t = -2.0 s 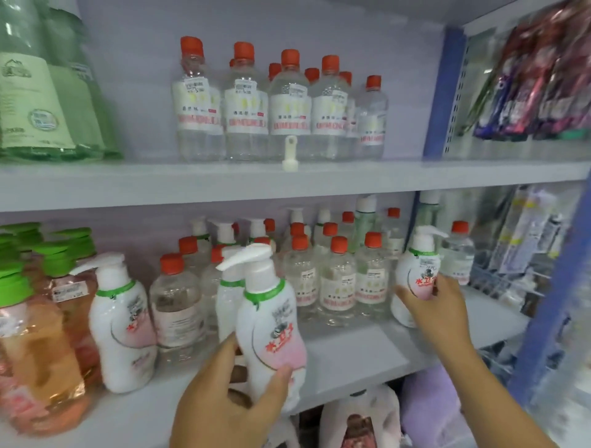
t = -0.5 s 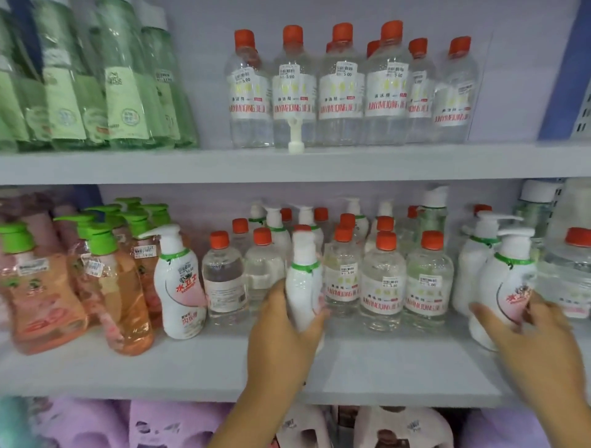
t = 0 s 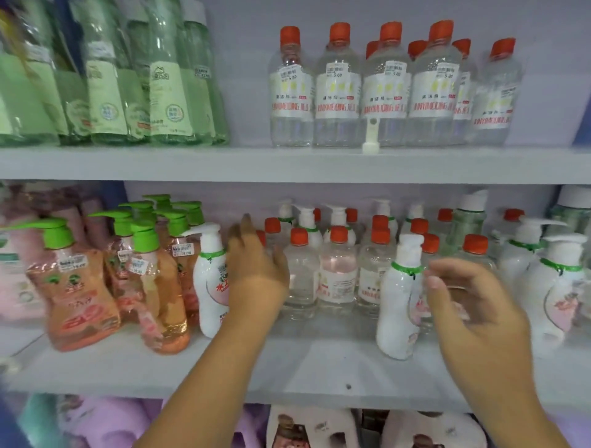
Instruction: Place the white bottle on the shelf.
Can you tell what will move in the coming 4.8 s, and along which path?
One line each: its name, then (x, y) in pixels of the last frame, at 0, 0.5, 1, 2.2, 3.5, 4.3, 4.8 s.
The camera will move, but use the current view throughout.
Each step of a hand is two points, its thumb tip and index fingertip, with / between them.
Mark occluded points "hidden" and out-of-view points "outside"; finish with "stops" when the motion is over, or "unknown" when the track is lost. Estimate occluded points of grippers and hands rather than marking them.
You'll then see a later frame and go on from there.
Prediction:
white pump bottle: (212, 285) (212, 285) (233, 274) (316, 281) stops
clear bottle with red cap: (260, 259) (334, 319) (356, 307) stops
clear bottle with red cap: (300, 274) (295, 260) (292, 269) stops
orange soap bottle with green pump: (74, 294) (74, 294) (74, 294) (68, 291) (111, 290) (137, 283) (141, 279)
orange soap bottle with green pump: (157, 296) (157, 296) (157, 296) (167, 290) (183, 291) (187, 282) (188, 278)
left hand: (276, 247)/(246, 220) (323, 273)/(330, 267) (150, 320)/(157, 307) (74, 290)/(55, 274) (105, 323)/(94, 285) (127, 312)/(123, 283) (132, 305)/(126, 276)
right hand: (427, 282)/(427, 268) (265, 216)/(262, 207) (223, 230)/(227, 225) (132, 343)/(172, 269) (162, 321)/(200, 271) (168, 310)/(197, 273) (168, 305)/(202, 267)

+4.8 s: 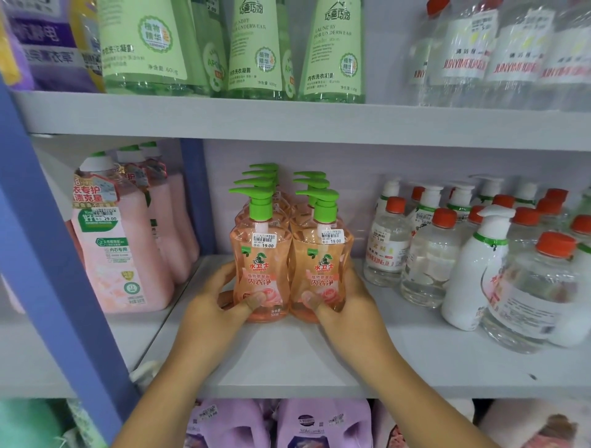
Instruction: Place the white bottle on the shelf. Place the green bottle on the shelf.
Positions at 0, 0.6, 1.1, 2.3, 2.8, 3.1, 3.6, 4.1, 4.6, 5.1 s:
left hand: (262, 295)/(247, 263) (261, 295)/(249, 264) (264, 298)/(252, 266) outside outside outside outside outside outside outside
right hand: (305, 294)/(331, 251) (334, 180)/(332, 181) (350, 195)/(345, 198) outside outside outside outside outside outside outside

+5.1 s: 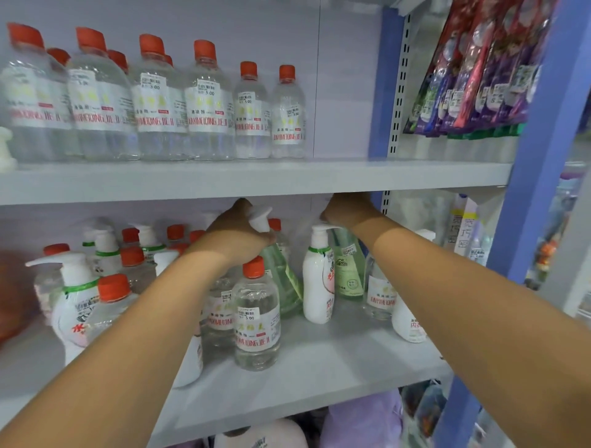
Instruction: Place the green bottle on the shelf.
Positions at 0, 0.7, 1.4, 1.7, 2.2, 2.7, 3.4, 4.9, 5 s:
green bottle with white cap: (280, 272) (274, 270) (275, 257) (277, 257) (277, 258) (287, 266) (327, 277) hidden outside
green bottle with white cap: (348, 259) (337, 271) (355, 304) (353, 322) (329, 307) (361, 299) (379, 309) outside outside
left hand: (278, 227)/(260, 206) (274, 211)/(257, 196) (293, 229)/(270, 219) (294, 236)/(279, 224) (299, 241)/(285, 223) (310, 220)/(295, 210) (349, 228)/(320, 218) unknown
right hand: (328, 211)/(331, 214) (318, 208)/(329, 199) (345, 213)/(367, 223) (332, 270)/(344, 271) (309, 258)/(321, 257) (338, 251)/(350, 253) (349, 260)/(353, 254) unknown

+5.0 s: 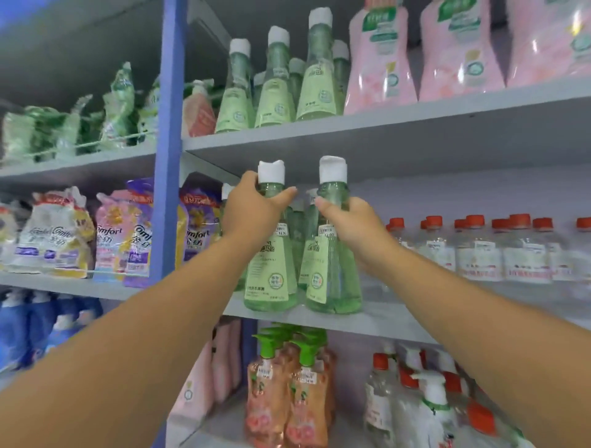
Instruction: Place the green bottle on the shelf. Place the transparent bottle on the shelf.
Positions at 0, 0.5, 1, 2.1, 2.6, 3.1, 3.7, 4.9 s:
clear bottle with red cap: (482, 432) (482, 432) (482, 432) (482, 432) (482, 432) (482, 432) (482, 432) outside
green bottle with white cap: (272, 249) (279, 249) (285, 248) (281, 244) stops
green bottle with white cap: (333, 249) (330, 249) (334, 250) (323, 249) (323, 248) (323, 247) (320, 242) (320, 242)
green bottle with white cap: (229, 236) (229, 236) (229, 236) (229, 245) (229, 244) (227, 244) (210, 254) hidden
left hand: (295, 185)/(270, 192) (289, 218)/(267, 200) (278, 260)/(251, 229) (234, 258)/(225, 240) (242, 260)/(223, 237) (238, 256)/(225, 244) (287, 383)/(280, 362) outside
right hand: (314, 197)/(316, 209) (306, 209)/(317, 211) (303, 219)/(307, 222) (289, 264)/(305, 251) (290, 264)/(303, 252) (285, 262)/(300, 254) (346, 410)/(350, 381) outside

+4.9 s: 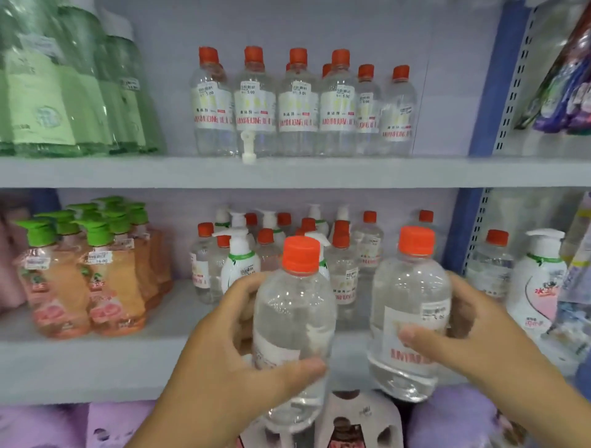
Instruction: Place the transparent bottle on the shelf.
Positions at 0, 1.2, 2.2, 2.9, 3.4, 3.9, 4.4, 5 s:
clear bottle with red cap: (294, 337) (406, 102) (385, 110) (386, 109) stops
clear bottle with red cap: (409, 316) (435, 106) (422, 109) (418, 111) (417, 111) (417, 111) (419, 110) (422, 106)
left hand: (328, 353)/(306, 265) (425, 78)/(389, 51) (392, 66)/(368, 71) (391, 62)/(376, 74) (393, 61)/(370, 74) (391, 59)/(370, 74) (390, 64)/(372, 72) (461, 221)/(428, 216)
right hand: (386, 350)/(396, 281) (424, 80)/(424, 101) (415, 72)/(413, 82) (412, 64)/(415, 76) (414, 63)/(415, 76) (414, 68)/(415, 76) (413, 72)/(413, 84) (574, 212)/(564, 222)

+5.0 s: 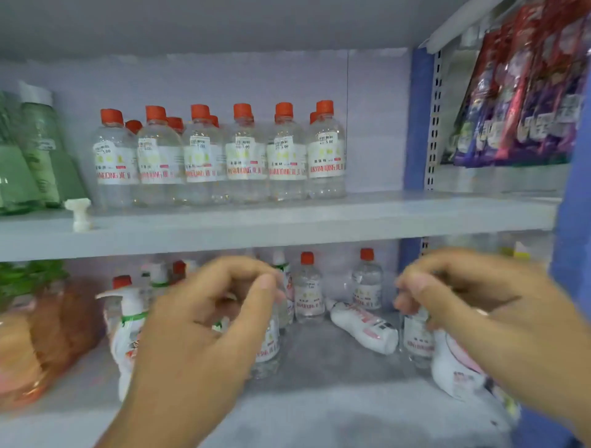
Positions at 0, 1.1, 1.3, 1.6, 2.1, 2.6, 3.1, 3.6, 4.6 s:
clear bottle with red cap: (266, 333) (281, 364) (276, 360) (273, 364) (213, 212) (282, 142) (287, 151) (286, 152) (285, 147)
clear bottle with red cap: (418, 333) (385, 333) (350, 360) (335, 368) (455, 128) (337, 147) (334, 151) stops
left hand: (300, 287)/(274, 280) (284, 315)/(290, 306) (303, 378)/(264, 325) (297, 395)/(270, 354) (233, 295)/(242, 197) (302, 142)/(274, 142) (303, 174)/(278, 153) (302, 177)/(273, 156) (290, 277)/(255, 254)
right hand: (400, 278)/(394, 290) (372, 294)/(387, 292) (336, 317)/(354, 311) (320, 412)/(329, 336) (407, 227)/(382, 145) (313, 155)/(320, 146) (324, 176)/(338, 152) (322, 176)/(333, 156) (346, 290)/(342, 280)

